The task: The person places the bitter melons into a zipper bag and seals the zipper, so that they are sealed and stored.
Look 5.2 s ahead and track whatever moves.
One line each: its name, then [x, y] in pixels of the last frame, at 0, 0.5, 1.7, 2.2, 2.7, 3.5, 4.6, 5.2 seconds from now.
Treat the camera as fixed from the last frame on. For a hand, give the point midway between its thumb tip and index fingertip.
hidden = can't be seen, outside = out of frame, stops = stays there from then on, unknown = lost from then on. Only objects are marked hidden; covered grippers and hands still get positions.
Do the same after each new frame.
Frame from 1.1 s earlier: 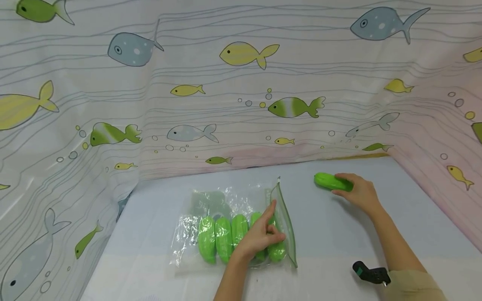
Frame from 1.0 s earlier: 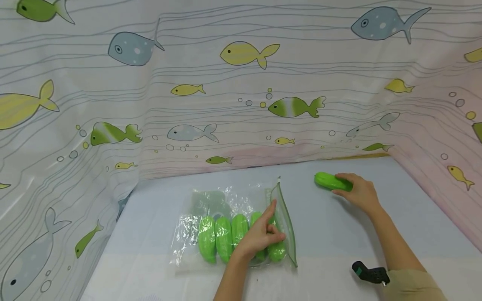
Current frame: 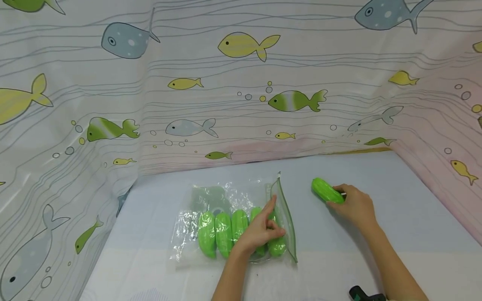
green bitter melon: [328, 192] [325, 202] [311, 207] [299, 214] [297, 216] [292, 222] [288, 226] [283, 229]
right hand: [329, 197] [327, 210] [310, 215] [299, 221] [296, 222] [288, 223] [286, 228] [283, 231]

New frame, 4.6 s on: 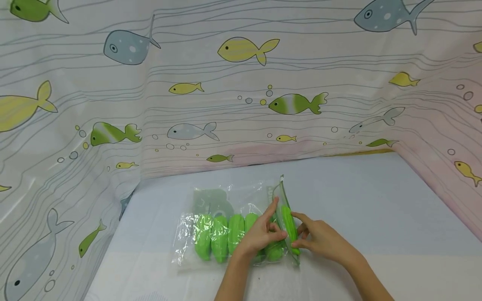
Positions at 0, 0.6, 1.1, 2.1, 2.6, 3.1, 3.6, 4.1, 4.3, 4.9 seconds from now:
green bitter melon: [289, 229] [284, 232] [278, 239] [273, 243] stops
right hand: [287, 231] [284, 234] [285, 240] [288, 238] [289, 245] [289, 245] [291, 252] [299, 255] [300, 258] [292, 247]

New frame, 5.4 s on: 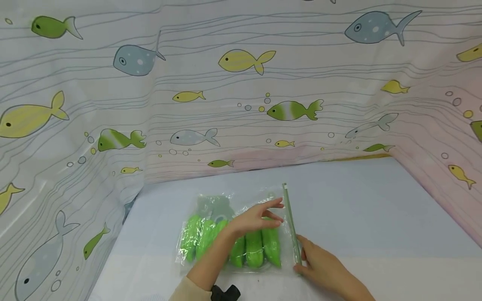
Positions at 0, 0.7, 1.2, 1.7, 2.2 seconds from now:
left hand: [279, 212] [278, 201] [278, 196] [271, 193] [269, 191]
right hand: [289, 252] [291, 251] [291, 253] [291, 255] [288, 271]

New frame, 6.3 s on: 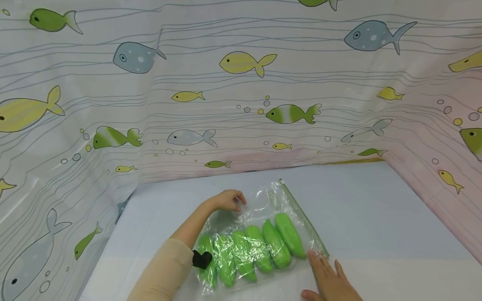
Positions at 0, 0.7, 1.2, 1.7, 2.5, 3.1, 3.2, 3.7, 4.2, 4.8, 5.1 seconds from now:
green bitter melon: [290, 235] [304, 222] [305, 215] [301, 213] [300, 212] [300, 211] [299, 211] stops
clear zipper bag of bitter melons: [257, 238] [273, 242] [278, 244] [278, 247] [281, 249] [281, 249] stops
left hand: [238, 209] [237, 215] [237, 230] [234, 241] [237, 250] [239, 249] [240, 248] [239, 250] [239, 252] [241, 235] [241, 224]
right hand: [301, 272] [323, 245] [326, 224] [323, 219] [321, 213] [321, 212] [320, 211] [317, 208] [316, 207] [315, 211] [316, 211]

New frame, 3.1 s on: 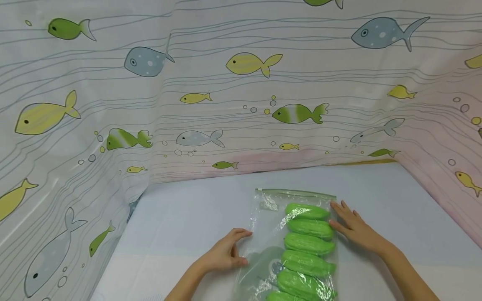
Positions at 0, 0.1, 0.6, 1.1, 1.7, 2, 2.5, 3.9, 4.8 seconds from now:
left hand: [246, 249] [246, 248] [246, 250] [245, 252] [247, 235] [248, 224] [248, 205] [250, 196] [253, 197]
right hand: [328, 213] [328, 212] [325, 209] [324, 208] [323, 213] [323, 213] [323, 206] [320, 203] [320, 204]

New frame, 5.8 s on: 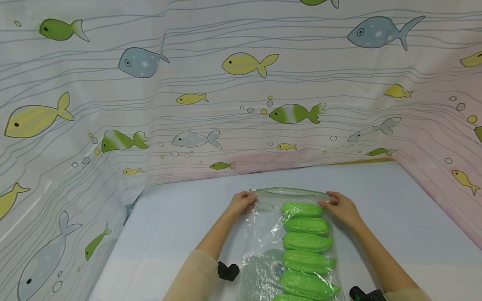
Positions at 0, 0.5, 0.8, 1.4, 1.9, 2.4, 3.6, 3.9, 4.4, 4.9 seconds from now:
green bitter melon: [303, 210] [303, 209] [304, 208] [304, 208] [301, 207] [301, 198] [300, 179] [300, 179] stops
clear zipper bag of bitter melons: [289, 248] [290, 248] [290, 247] [290, 245] [290, 244] [292, 237] [289, 211] stops
left hand: [252, 198] [253, 198] [253, 197] [253, 192] [263, 196] [263, 189] [236, 161] [226, 161] [216, 162] [214, 161]
right hand: [321, 197] [323, 198] [324, 199] [320, 200] [320, 198] [323, 187] [329, 170] [330, 171] [331, 171] [331, 164]

